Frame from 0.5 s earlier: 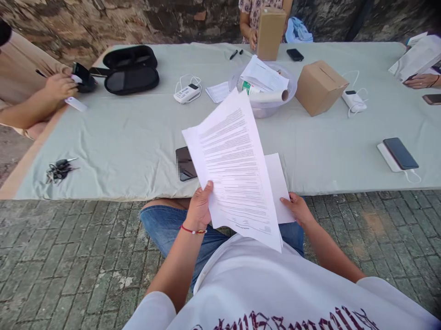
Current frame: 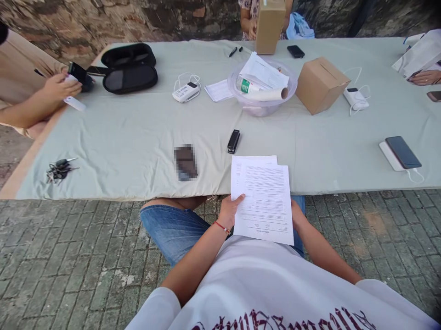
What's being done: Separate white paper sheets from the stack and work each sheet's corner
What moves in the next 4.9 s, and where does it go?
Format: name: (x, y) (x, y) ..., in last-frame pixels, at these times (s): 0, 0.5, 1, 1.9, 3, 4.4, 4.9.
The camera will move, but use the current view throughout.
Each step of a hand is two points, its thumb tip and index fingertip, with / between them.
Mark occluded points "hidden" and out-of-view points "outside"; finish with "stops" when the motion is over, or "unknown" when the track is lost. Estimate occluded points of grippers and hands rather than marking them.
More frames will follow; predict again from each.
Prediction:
stack of white paper sheets: (262, 200) (260, 198) (257, 194) (253, 192) (258, 194) (263, 144) (262, 146)
left hand: (246, 194)/(244, 193) (240, 196)/(240, 194) (242, 197)/(236, 190) (239, 198)/(238, 192) (241, 199)/(243, 197) (242, 149)/(242, 140) (243, 151)/(243, 136)

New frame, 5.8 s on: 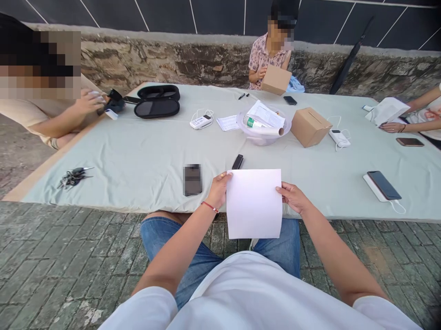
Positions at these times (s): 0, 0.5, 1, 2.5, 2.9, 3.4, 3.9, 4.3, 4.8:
stack of white paper sheets: (254, 203) (254, 209) (255, 213) (253, 215) (248, 209) (244, 200) stops
right hand: (275, 190)/(271, 188) (249, 172)/(243, 167) (245, 181)/(237, 179) (244, 181)/(239, 182) (264, 180)/(263, 184) (261, 175)/(261, 178) (261, 176)/(264, 178) (264, 176)/(266, 177) (265, 175)/(267, 175)

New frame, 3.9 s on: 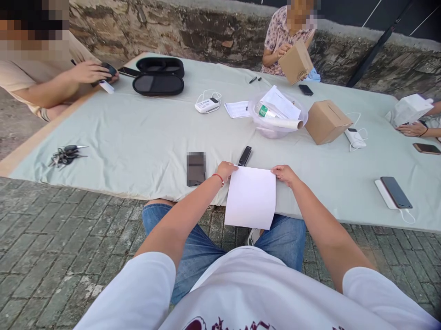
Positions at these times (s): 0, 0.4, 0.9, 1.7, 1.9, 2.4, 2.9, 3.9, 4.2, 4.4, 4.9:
stack of white paper sheets: (251, 197) (253, 196) (252, 195) (251, 196) (249, 197) (248, 198) (247, 199) (250, 197) (251, 200) (253, 202) (261, 211)
right hand: (269, 172)/(272, 173) (272, 171)/(274, 172) (273, 170)/(275, 170) (261, 152)/(262, 146) (246, 143)/(248, 135) (233, 141)/(233, 137) (233, 142)/(233, 139) (286, 228)/(282, 225) unknown

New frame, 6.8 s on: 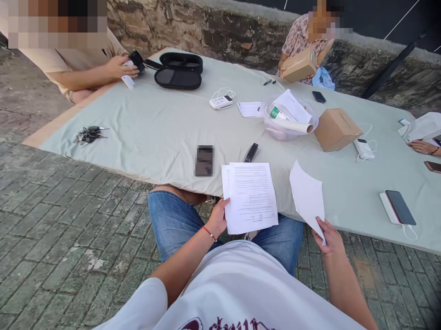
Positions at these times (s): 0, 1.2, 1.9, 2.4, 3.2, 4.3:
stack of white paper sheets: (250, 196) (265, 203) (267, 206) (268, 206) (264, 203) (267, 210)
left hand: (231, 199)/(233, 196) (242, 205)/(240, 203) (243, 210)/(244, 207) (249, 208)/(248, 205) (242, 208)/(246, 205) (251, 217)/(253, 207)
right hand: (315, 218)/(317, 216) (295, 220)/(292, 216) (297, 220)/(293, 213) (295, 220)/(293, 216) (298, 216)/(297, 209) (336, 221)/(338, 218)

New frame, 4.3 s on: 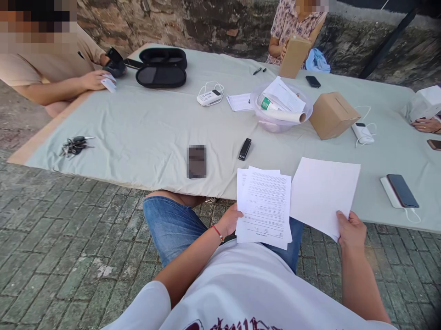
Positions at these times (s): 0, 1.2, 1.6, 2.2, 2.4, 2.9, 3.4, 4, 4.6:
stack of white paper sheets: (265, 206) (267, 204) (268, 204) (271, 185) (272, 191) (272, 192) (271, 192) (270, 191) (270, 188)
left hand: (248, 216)/(250, 205) (255, 208)/(255, 206) (253, 168)/(251, 167) (260, 152)/(259, 156) (261, 151)/(261, 159) (261, 154)/(260, 160) (255, 151)/(257, 161) (259, 158)/(259, 159) (252, 153)/(254, 160)
right hand: (335, 211)/(338, 207) (283, 209)/(280, 209) (283, 207)/(280, 203) (280, 152)/(276, 145) (262, 151)/(258, 154) (264, 154)/(256, 155) (260, 151)/(257, 152) (256, 153)/(252, 151) (277, 151)/(274, 153)

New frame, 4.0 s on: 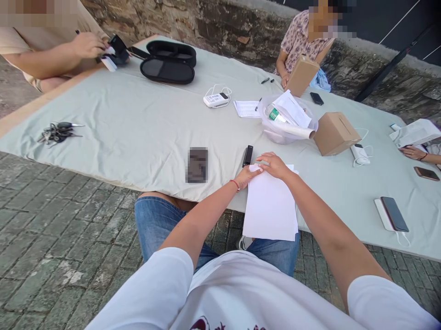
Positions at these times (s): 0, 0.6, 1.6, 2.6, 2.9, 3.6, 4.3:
stack of white paper sheets: (271, 204) (272, 201) (293, 176) (285, 180) (283, 177) (280, 177) (275, 177)
left hand: (264, 169)/(263, 169) (257, 163)/(257, 170) (271, 157)/(269, 158) (262, 162)/(262, 161) (257, 161)/(258, 160) (264, 170)/(261, 160) unknown
right hand: (261, 164)/(256, 161) (283, 164)/(279, 165) (320, 177)/(316, 163) (302, 183)/(298, 172) (305, 179)/(300, 165) (306, 176)/(301, 159) (298, 172)/(293, 161)

